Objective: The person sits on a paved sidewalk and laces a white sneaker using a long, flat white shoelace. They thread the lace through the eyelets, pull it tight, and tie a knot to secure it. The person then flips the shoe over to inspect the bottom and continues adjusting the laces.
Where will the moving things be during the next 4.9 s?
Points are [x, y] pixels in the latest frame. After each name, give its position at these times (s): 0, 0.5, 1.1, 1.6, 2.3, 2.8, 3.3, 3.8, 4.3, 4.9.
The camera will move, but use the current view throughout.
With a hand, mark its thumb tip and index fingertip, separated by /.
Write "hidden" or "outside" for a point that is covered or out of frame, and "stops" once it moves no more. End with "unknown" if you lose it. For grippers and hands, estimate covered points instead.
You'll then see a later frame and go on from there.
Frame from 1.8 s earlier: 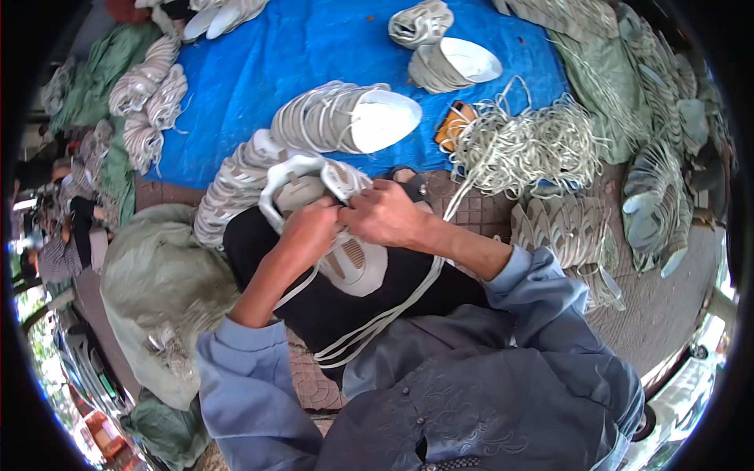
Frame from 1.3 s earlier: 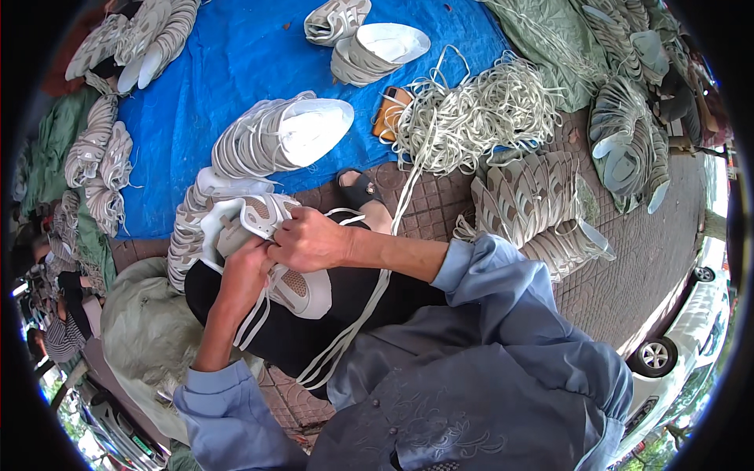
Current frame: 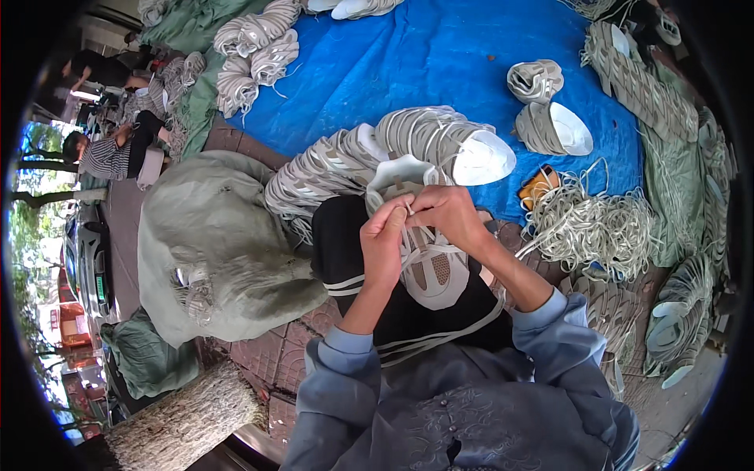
white and beige sneaker upper: [422, 235] [419, 232] [419, 235] [423, 236] [410, 249] [419, 238] [420, 239] [416, 244] [412, 232] [416, 222]
long flat white shoelace: [419, 247] [431, 244] [370, 281] [425, 245] [367, 238] [394, 222] [412, 245] [404, 252] [397, 233] [413, 240]
left hand: [401, 208]/[409, 197] [417, 209]/[423, 202] [424, 214]/[426, 198] [426, 234]/[429, 226] [118, 48]/[129, 43] [230, 121]/[215, 124] [416, 279]/[416, 280] [331, 273]/[335, 269] [332, 245]/[325, 235] [462, 310]/[463, 283]
right hand: [412, 224]/[413, 214] [418, 221]/[417, 224] [421, 219]/[419, 223] [423, 224]/[417, 223] [405, 239]/[386, 202] [391, 194]/[386, 201] [386, 189]/[381, 198] [388, 182]/[383, 193] [377, 139]/[369, 151] [366, 100]/[361, 112]

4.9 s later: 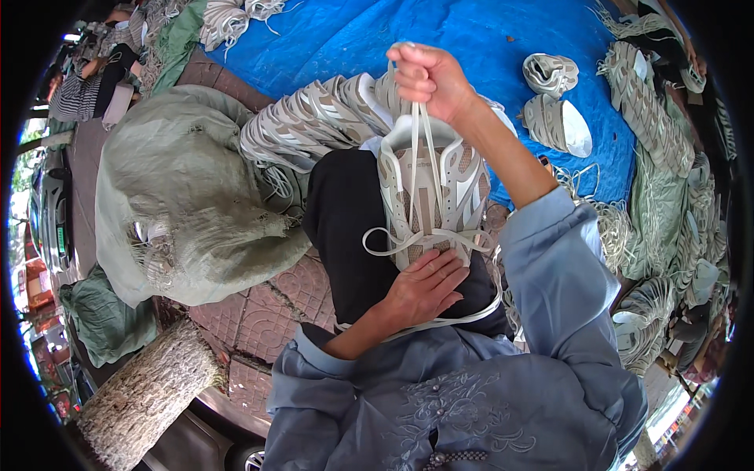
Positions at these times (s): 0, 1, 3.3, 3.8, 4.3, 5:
white and beige sneaker upper: [432, 198] [429, 211] [431, 212] [434, 203] [431, 214] [415, 242]
long flat white shoelace: [424, 218] [424, 203] [425, 188] [425, 201] [427, 222] [415, 258]
left hand: [457, 296]/[463, 269] [402, 243]/[408, 231] [397, 167]/[406, 152] [187, 140]/[205, 138] [94, 264]/[96, 258] [81, 342]/[88, 337]
right hand: [401, 47]/[391, 59] outside unknown

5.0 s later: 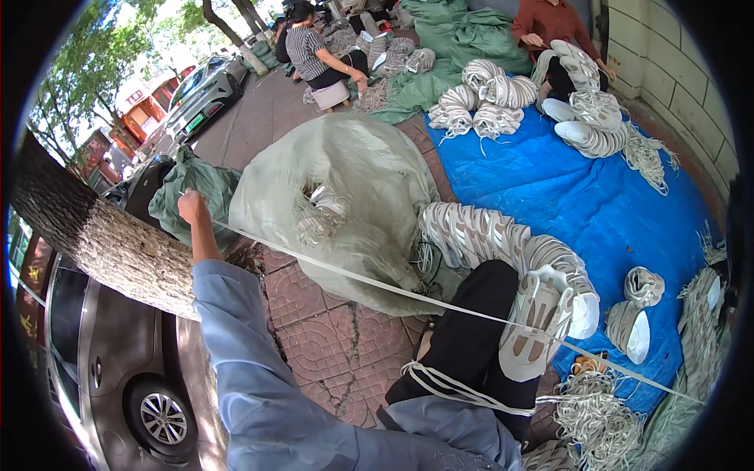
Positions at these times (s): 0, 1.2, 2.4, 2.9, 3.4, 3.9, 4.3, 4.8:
white and beige sneaker upper: [536, 320] [530, 326] [528, 333] [529, 330] [529, 326] [528, 327] [534, 330] [525, 331]
long flat white shoelace: [530, 330] [513, 325] [522, 339] [519, 339] [508, 342] [502, 349] [509, 340] [515, 350]
left hand: [188, 187]/[197, 194] [506, 312]/[509, 310] [514, 339]/[516, 333] [513, 339]/[520, 323] [511, 331]/[505, 334] [506, 334]/[502, 330] [534, 309]/[529, 308] [524, 334]/[523, 335]
right hand: [647, 359]/[643, 360] [527, 328]/[527, 327] [530, 333]/[529, 341] [525, 339]/[525, 343] [520, 346]/[520, 340] [509, 354]/[510, 348] [507, 355]/[508, 352] [530, 352]/[532, 352]

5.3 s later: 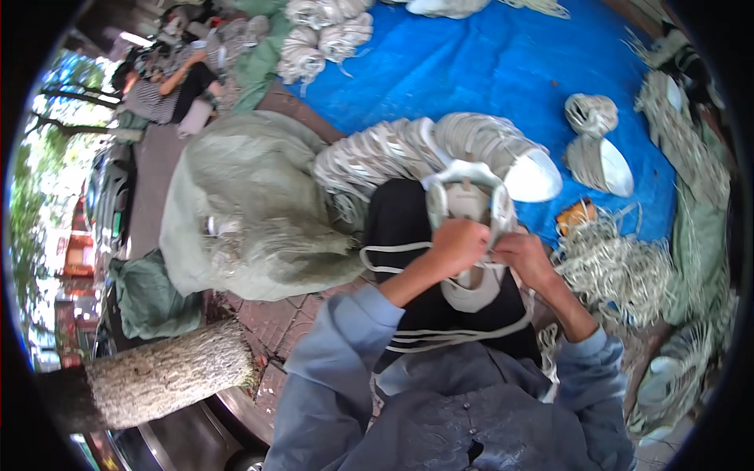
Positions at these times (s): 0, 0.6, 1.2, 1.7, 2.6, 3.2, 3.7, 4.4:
long flat white shoelace: [481, 261] [480, 270] [448, 254] [462, 229] [465, 239] [468, 234] [471, 233] [475, 233]
left hand: [481, 241]/[481, 243] [478, 243]/[475, 237] [431, 173]/[434, 172] [347, 160]/[353, 158] [455, 256]/[450, 251] [434, 230]/[433, 226] [445, 242]/[453, 231] [451, 229]/[455, 222]
right hand: [495, 257]/[496, 255] [492, 245]/[490, 227] [453, 247]/[463, 231] [520, 187]/[517, 194] [489, 231]/[485, 228] [577, 182]/[572, 176] [575, 177]/[571, 171] [582, 165]/[582, 166]

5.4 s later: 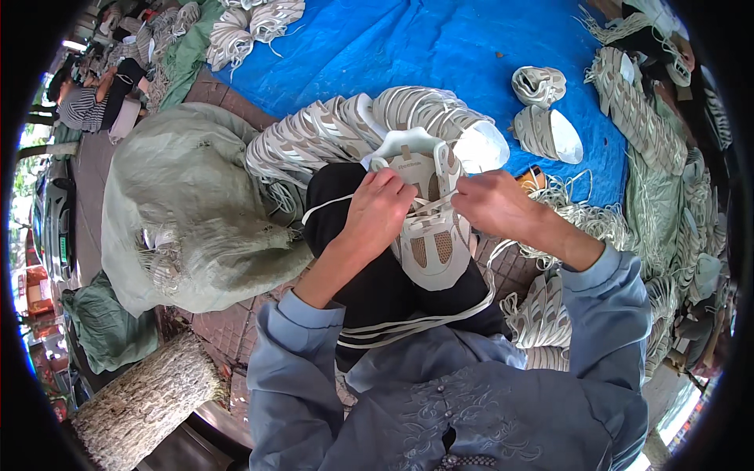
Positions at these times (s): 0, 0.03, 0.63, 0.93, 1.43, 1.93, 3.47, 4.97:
long flat white shoelace: [429, 210] [429, 209] [423, 214] [411, 216] [418, 215] [421, 212] [438, 209] [418, 237]
left hand: [401, 201]/[407, 196] [401, 202]/[408, 196] [352, 210]/[361, 200] [261, 217]/[265, 207] [260, 178]/[268, 168] [161, 189]/[164, 182] [133, 224]/[137, 217] [411, 223]/[403, 218]
right hand: [468, 210]/[459, 197] [470, 212]/[462, 202] [481, 207]/[478, 207] [449, 202]/[454, 197] [469, 196]/[460, 184] [630, 80]/[627, 70] unknown

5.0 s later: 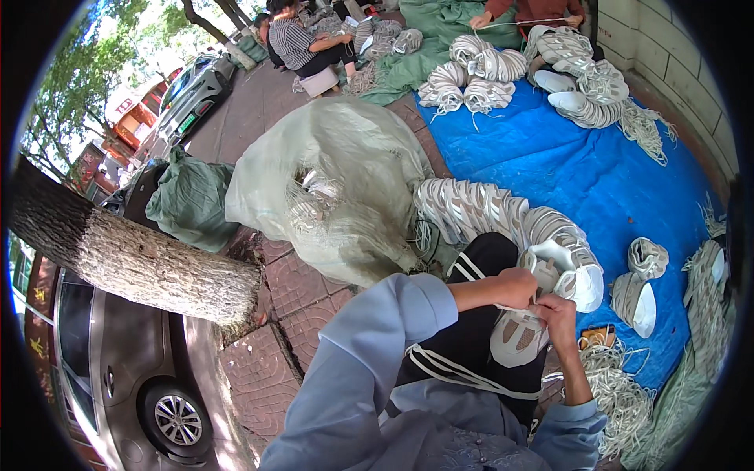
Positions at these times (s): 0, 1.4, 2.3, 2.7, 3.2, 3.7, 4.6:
long flat white shoelace: [521, 316] [533, 316] [527, 289] [538, 290] [537, 295] stops
left hand: [522, 303]/[518, 297] [542, 301]/[541, 302] [525, 250]/[532, 247] [415, 170]/[414, 170] [498, 261]/[508, 248] [522, 297]/[524, 295] [522, 283]/[534, 276]
right hand: [537, 306]/[536, 308] [549, 316]/[550, 314] [528, 299]/[532, 294] [634, 259]/[632, 269] [602, 292]/[606, 281] [546, 299]/[544, 290] [604, 300]/[605, 289]

